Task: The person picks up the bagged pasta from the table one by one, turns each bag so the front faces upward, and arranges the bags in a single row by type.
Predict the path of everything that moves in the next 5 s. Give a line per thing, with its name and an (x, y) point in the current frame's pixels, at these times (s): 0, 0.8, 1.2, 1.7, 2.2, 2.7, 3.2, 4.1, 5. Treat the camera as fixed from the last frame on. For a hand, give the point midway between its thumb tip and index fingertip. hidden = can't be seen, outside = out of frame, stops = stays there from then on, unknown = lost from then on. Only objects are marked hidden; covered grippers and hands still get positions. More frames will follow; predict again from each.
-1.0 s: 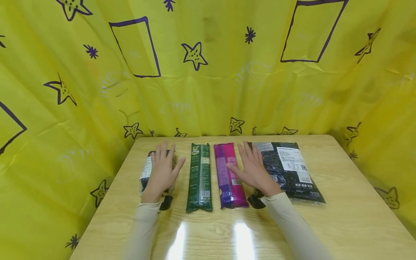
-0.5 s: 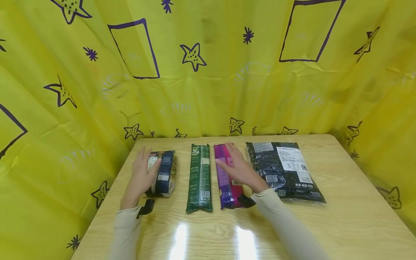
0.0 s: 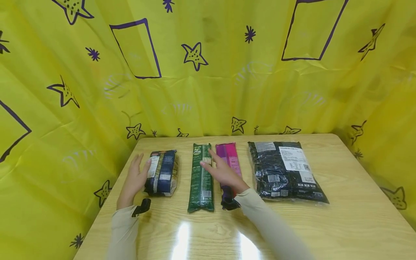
left hand: (147, 157) (146, 160) (149, 162) (151, 164) (151, 165) (153, 165) (157, 167) (159, 168) (163, 167)
right hand: (207, 155) (192, 158) (187, 164) (184, 169) (183, 172) (181, 174) (179, 173) (182, 169) (183, 166)

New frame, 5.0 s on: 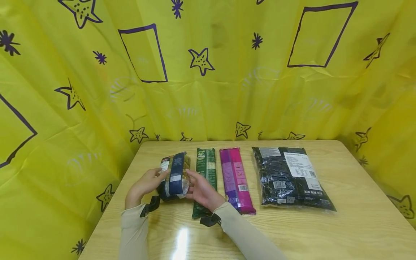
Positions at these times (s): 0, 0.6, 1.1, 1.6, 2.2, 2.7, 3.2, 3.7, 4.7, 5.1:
navy and clear Agnesi pasta bag: (174, 176) (178, 174) (178, 173) (176, 173) (172, 173) (169, 173) (167, 174) (164, 174) (165, 172) (167, 171)
right hand: (188, 171) (193, 168) (191, 166) (184, 168) (178, 172) (180, 173) (186, 172) (188, 173) (181, 180) (181, 181)

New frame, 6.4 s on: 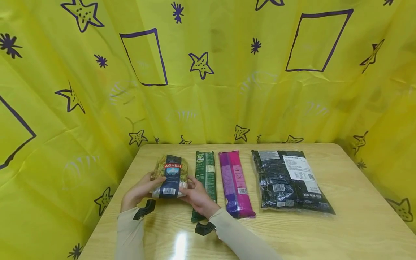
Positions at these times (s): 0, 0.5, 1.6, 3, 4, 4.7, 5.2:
left hand: (163, 176) (167, 177) (164, 172) (201, 166) (204, 174) stops
right hand: (186, 183) (184, 183) (182, 178) (214, 167) (216, 171) stops

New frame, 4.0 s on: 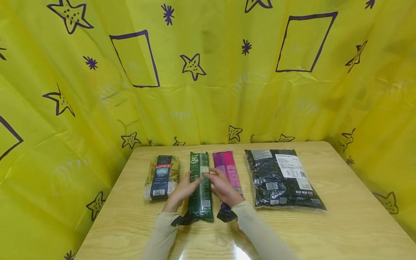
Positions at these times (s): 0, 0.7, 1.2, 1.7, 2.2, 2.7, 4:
left hand: (199, 174) (201, 175) (201, 175) (201, 175) (201, 177) (201, 177) (208, 178)

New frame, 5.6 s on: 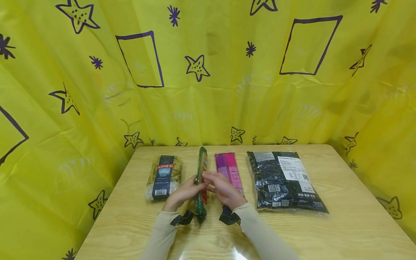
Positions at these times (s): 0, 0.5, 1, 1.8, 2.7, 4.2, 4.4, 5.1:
right hand: (204, 175) (206, 174) (206, 176) (205, 177) (208, 175) (214, 171) stops

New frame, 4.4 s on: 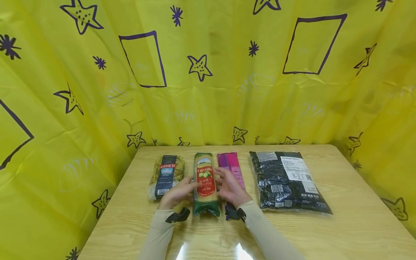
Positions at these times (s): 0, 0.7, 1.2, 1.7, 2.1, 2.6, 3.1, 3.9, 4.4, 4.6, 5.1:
left hand: (204, 181) (202, 179) (204, 178) (205, 178) (204, 175) (212, 176) (218, 173) (229, 179) (230, 181) stops
right hand: (217, 170) (218, 169) (217, 170) (216, 170) (216, 170) (218, 166) (232, 165) (239, 170) stops

